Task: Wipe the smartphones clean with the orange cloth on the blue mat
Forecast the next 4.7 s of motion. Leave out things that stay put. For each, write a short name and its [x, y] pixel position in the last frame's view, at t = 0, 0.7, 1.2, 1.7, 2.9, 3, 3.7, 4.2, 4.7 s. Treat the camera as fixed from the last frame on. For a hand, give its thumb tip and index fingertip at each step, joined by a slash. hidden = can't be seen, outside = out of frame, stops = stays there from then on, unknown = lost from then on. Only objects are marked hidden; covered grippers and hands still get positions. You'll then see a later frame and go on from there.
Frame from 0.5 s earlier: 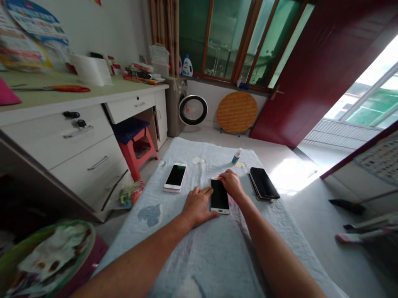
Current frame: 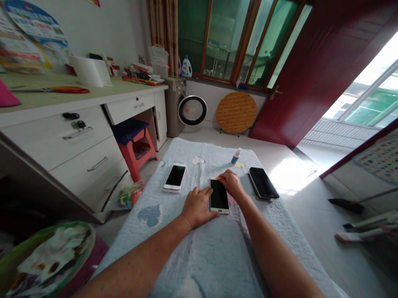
orange cloth: hidden [224, 204] [222, 184] [216, 195] [209, 201] [209, 205] [214, 209] [220, 209] [218, 208]
left hand: [219, 216]/[214, 191] [219, 215]/[214, 190] [218, 216]/[214, 190] [219, 216]/[214, 189] [216, 215]/[212, 183] [216, 215]/[214, 188] stops
right hand: [220, 178]/[217, 179] [228, 208]/[222, 208] [224, 184]/[220, 185] [219, 196]/[213, 198] [211, 201]/[207, 203] [212, 205]/[207, 208] [216, 209]/[212, 212] [224, 209]/[219, 213] [221, 207]/[215, 210]

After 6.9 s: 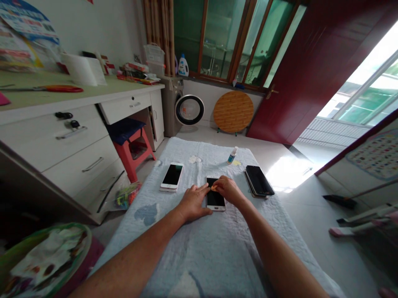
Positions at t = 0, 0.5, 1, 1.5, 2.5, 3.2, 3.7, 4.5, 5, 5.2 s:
orange cloth: [215, 188] [206, 175] [218, 175] [210, 174] [209, 173] [221, 175] [226, 196] [230, 204] [229, 201] [227, 199]
left hand: [212, 214]/[212, 189] [212, 214]/[211, 190] [212, 212]/[211, 189] [212, 212]/[211, 190] [212, 213]/[211, 190] [213, 212]/[212, 189] [213, 213]/[212, 190] [215, 216]/[211, 189] [218, 214]/[212, 187] [219, 210]/[211, 187]
right hand: [217, 188]/[212, 188] [209, 175]/[205, 176] [219, 175]/[216, 176] [213, 174]/[209, 174] [211, 173]/[207, 173] [222, 176]/[220, 177] [228, 192]/[223, 194] [228, 200]/[224, 201] [227, 197]/[223, 197] [225, 196]/[222, 194]

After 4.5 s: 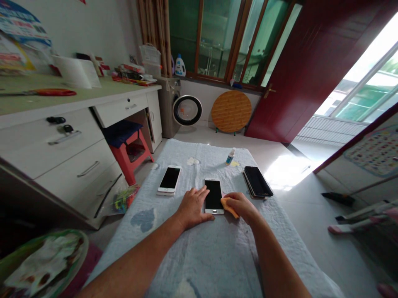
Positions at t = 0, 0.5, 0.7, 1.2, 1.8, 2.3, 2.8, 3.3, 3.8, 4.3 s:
orange cloth: [228, 207] [227, 204] [225, 202] [222, 194] [222, 179] [223, 208] [218, 190] [218, 181] [215, 191] [215, 176]
left hand: [213, 220]/[209, 191] [216, 217]/[210, 189] [218, 213]/[209, 190] [216, 210]/[210, 190] [217, 212]/[209, 189] [217, 215]/[210, 191] [215, 215]/[210, 193] [221, 218]/[207, 189] [217, 218]/[207, 190] [216, 218]/[208, 190]
right hand: [226, 203]/[222, 204] [225, 200]/[221, 200] [223, 199]/[220, 197] [221, 193]/[220, 191] [218, 179]/[217, 180] [220, 204]/[220, 204] [219, 189]/[217, 190] [219, 181]/[217, 182] [216, 191]/[214, 191] [219, 175]/[215, 173]

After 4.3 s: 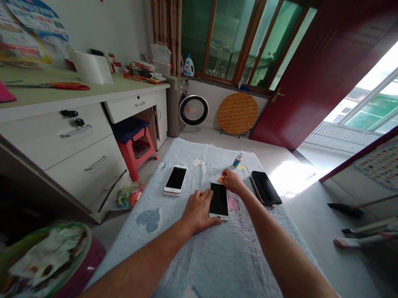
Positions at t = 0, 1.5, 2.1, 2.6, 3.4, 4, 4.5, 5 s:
orange cloth: [221, 179] [208, 179] [224, 182] [226, 204] [223, 191] [219, 177] [210, 179] [208, 183]
right hand: [225, 178]/[222, 176] [212, 179]/[207, 178] [226, 182]/[225, 182] [228, 205]/[226, 206] [226, 191]/[223, 192] [224, 178]/[219, 177] [213, 178]/[209, 179] [210, 182]/[208, 185]

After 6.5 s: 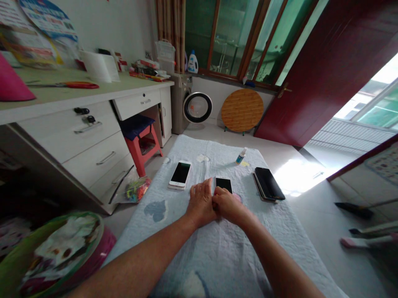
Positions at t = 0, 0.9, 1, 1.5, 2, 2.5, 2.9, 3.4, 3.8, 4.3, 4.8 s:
orange cloth: hidden [219, 175] [218, 176] [222, 197] [228, 209] [230, 217] [218, 213] [233, 214] [221, 211] [229, 212] [224, 213]
left hand: [217, 209]/[213, 178] [225, 214]/[221, 190] [226, 214]/[221, 191] [225, 216]/[220, 191] [226, 215]/[220, 191] [220, 204]/[224, 192] stops
right hand: [213, 206]/[213, 209] [222, 173]/[220, 175] [221, 174]/[218, 176] [224, 195]/[220, 199] [230, 207]/[224, 211] [232, 216]/[229, 219] [220, 212]/[218, 213] [233, 213]/[232, 214] [222, 211]/[222, 212] [231, 212]/[231, 213] [225, 211]/[225, 212]

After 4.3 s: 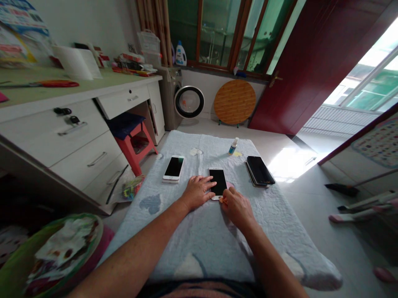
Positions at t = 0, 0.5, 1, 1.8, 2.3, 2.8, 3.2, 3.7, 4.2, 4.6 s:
orange cloth: [223, 199] [218, 201] [230, 199] [225, 177] [222, 171] [222, 196] [234, 189] [233, 189] [234, 188] [233, 185]
left hand: [214, 195]/[216, 184] [214, 195]/[217, 184] [214, 195]/[216, 184] [214, 194]/[217, 184] [214, 194]/[217, 184] [214, 193]/[216, 184] [207, 182]/[211, 172] [215, 202]/[216, 189] [221, 203]/[216, 184] [220, 197]/[216, 184]
right hand: [224, 199]/[224, 200] [218, 199]/[219, 200] [230, 198]/[230, 199] [227, 178]/[224, 177] [223, 170]/[221, 171] [224, 196]/[220, 198] [232, 187]/[229, 183] [231, 187]/[229, 185] [231, 183]/[230, 183] [232, 181]/[227, 178]

